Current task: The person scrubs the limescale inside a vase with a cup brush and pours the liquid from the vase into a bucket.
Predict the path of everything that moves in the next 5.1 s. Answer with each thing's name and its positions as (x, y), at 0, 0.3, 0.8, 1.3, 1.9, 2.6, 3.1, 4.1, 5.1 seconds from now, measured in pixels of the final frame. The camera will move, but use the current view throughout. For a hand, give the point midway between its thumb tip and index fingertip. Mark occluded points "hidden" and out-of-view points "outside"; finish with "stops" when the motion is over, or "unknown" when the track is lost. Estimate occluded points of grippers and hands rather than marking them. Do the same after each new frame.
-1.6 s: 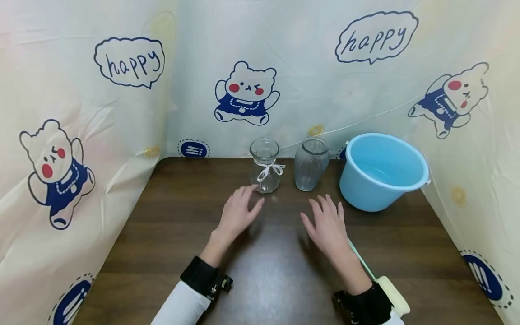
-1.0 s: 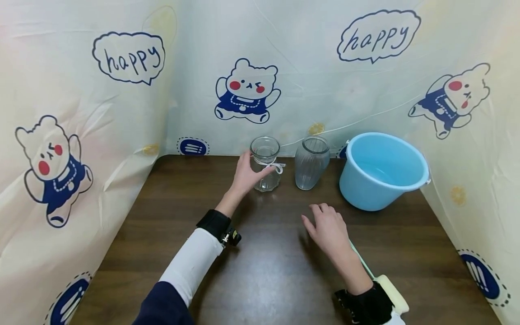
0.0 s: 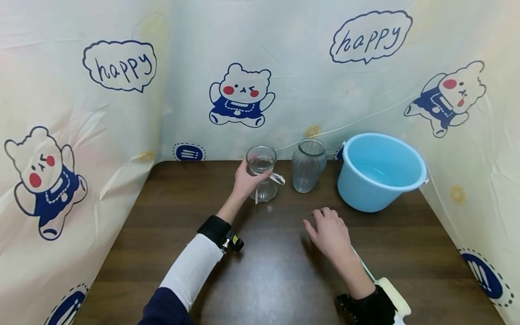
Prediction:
clear glass vase with white ribbon: (262, 175) (267, 189) (280, 207) (283, 214) stops
sponge cup brush with green handle: (372, 277) (372, 277) (372, 277) (372, 277) (372, 277) (372, 277) (370, 277) (349, 203) (297, 169)
left hand: (257, 163) (263, 178) (276, 198) (277, 203) (277, 205) (243, 207) (237, 204) (239, 202) (245, 195)
right hand: (302, 219) (304, 220) (305, 221) (304, 220) (306, 220) (331, 225) (334, 238) (342, 175) (298, 147)

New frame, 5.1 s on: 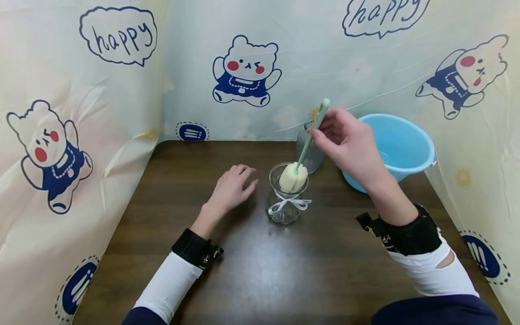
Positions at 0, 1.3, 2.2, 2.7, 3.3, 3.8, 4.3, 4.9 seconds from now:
sponge cup brush with green handle: (305, 151) (293, 179) (288, 188) (288, 186) (288, 186) (287, 186) (300, 163) (300, 165)
left hand: (249, 177) (268, 191) (281, 188) (279, 189) (273, 187) (281, 186) stops
right hand: (307, 128) (288, 164) (283, 176) (287, 174) (295, 168) (281, 173) (295, 145) (294, 146)

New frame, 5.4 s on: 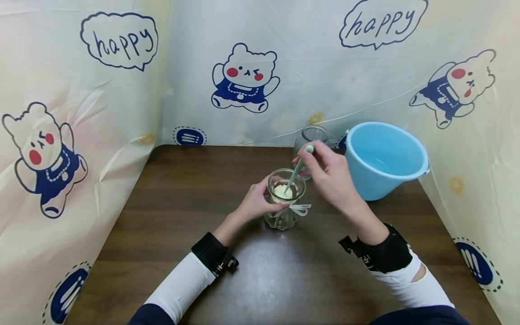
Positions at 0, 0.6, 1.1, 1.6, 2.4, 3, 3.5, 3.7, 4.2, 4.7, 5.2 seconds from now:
sponge cup brush with green handle: (296, 173) (288, 174) (289, 169) (291, 166) (302, 157) (304, 158) (299, 165) (299, 164) (293, 173) (288, 178) (286, 187)
right hand: (291, 156) (278, 157) (280, 146) (285, 142) (299, 124) (305, 126) (297, 137) (296, 137) (286, 154) (275, 157) (273, 164)

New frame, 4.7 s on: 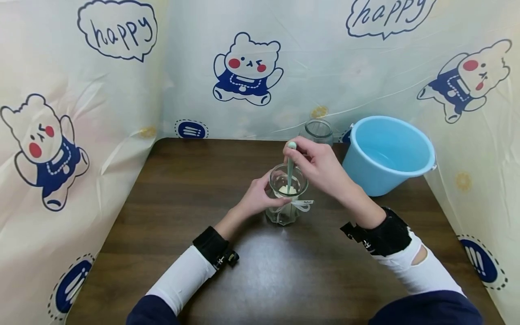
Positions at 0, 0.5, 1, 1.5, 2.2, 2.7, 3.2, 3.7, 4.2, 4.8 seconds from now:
right hand: (278, 153) (276, 160) (284, 151) (288, 150) (294, 152) (289, 162) (290, 160) (285, 163) stops

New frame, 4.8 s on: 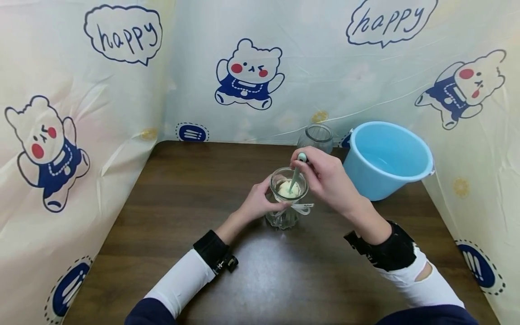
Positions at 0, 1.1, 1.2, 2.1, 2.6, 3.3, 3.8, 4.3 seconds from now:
sponge cup brush with green handle: (294, 179) (291, 184) (290, 184) (291, 192) (292, 189) (292, 192) (293, 188) (294, 183)

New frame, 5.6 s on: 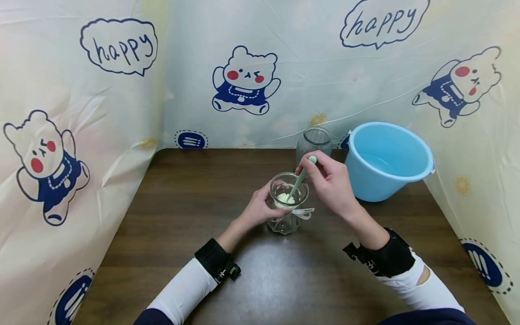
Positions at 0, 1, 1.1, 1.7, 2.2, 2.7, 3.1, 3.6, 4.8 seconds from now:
sponge cup brush with green handle: (297, 184) (293, 185) (295, 181) (288, 190) (282, 197) (289, 190) (293, 184) stops
right hand: (293, 167) (289, 170) (290, 167) (279, 178) (272, 185) (281, 178) (285, 170) stops

